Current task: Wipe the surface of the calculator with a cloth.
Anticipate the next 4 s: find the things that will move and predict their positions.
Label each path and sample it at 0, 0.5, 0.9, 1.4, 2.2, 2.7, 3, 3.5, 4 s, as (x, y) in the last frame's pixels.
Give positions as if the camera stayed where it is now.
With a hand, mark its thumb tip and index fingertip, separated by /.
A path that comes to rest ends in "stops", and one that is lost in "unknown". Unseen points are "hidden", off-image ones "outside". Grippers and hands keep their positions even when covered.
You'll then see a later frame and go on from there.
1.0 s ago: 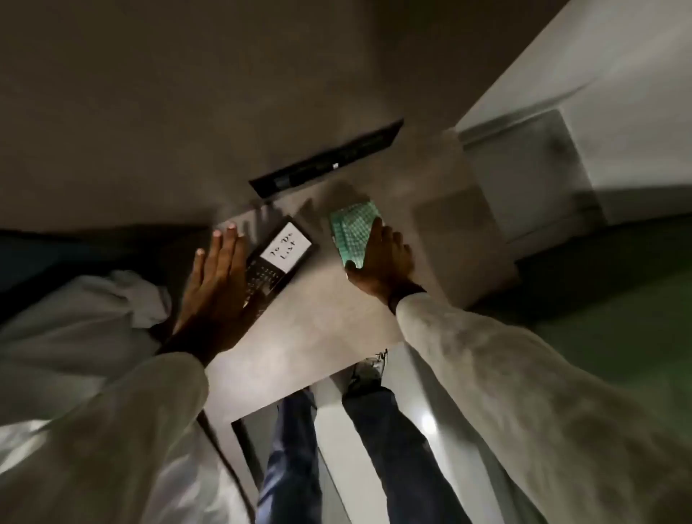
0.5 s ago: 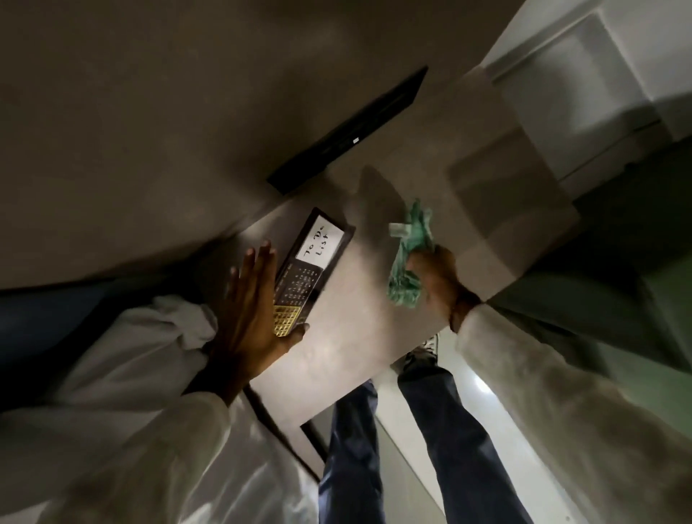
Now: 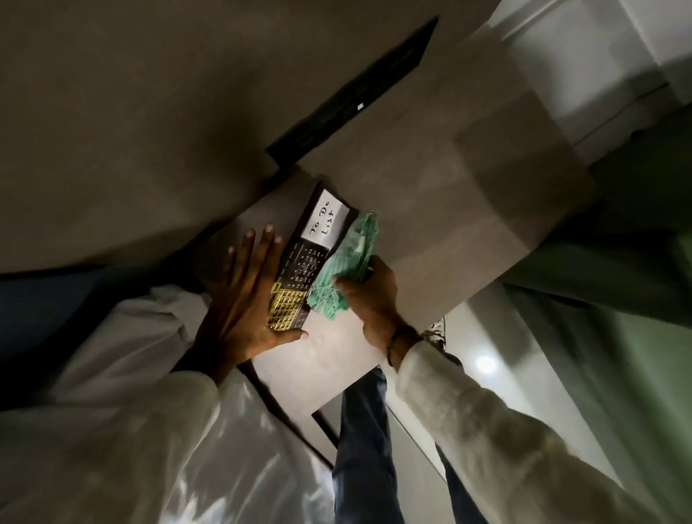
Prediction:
green checkered cloth: (344, 266) (324, 260) (315, 255) (323, 252) (323, 248) (311, 242) (311, 237) (323, 240) (323, 241)
left hand: (306, 340)/(275, 239) (312, 350)/(288, 239) (308, 345)/(280, 239) (308, 344)/(279, 239) (309, 338)/(276, 237) (312, 334)/(275, 237) (312, 332)/(273, 235) (315, 327)/(274, 233) (315, 322)/(273, 231)
right hand: (336, 284)/(347, 268) (306, 278)/(324, 263) (304, 276)/(317, 268) (311, 271)/(315, 275) (316, 263)/(319, 271) (305, 262)/(309, 261) (305, 253)/(310, 255) (314, 255)/(318, 263) (319, 258)/(321, 258)

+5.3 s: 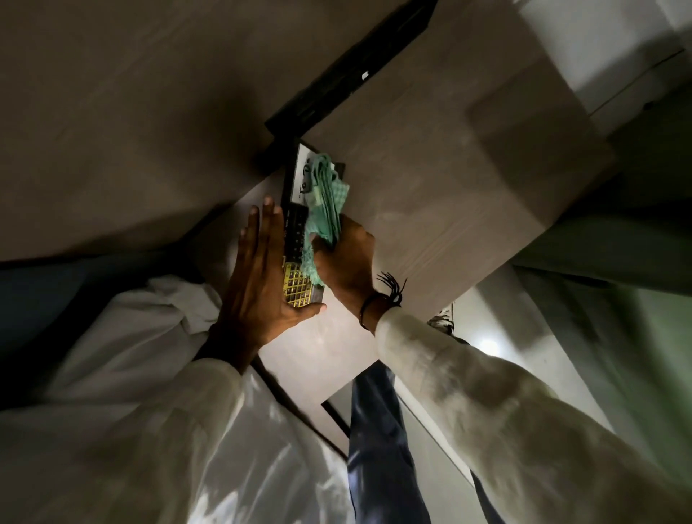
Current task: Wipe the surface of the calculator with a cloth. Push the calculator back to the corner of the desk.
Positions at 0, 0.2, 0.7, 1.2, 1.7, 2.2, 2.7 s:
green checkered cloth: (323, 214) (328, 218) (318, 215) (430, 178) (414, 201) stops
black calculator with yellow keys and to-do note: (305, 228) (306, 229) (303, 225) (310, 226) (304, 232) (297, 233) (282, 216)
left hand: (327, 305)/(277, 212) (328, 304)/(277, 209) (326, 302)/(272, 212) (330, 285)/(271, 210) (250, 284)/(253, 306) (193, 264)/(219, 243) (161, 243)/(204, 236)
right hand: (320, 236)/(320, 232) (324, 240)/(325, 235) (314, 237)/(317, 233) (425, 241)/(426, 189) (304, 135)/(316, 158) (334, 143)/(344, 167) (331, 124)/(341, 157)

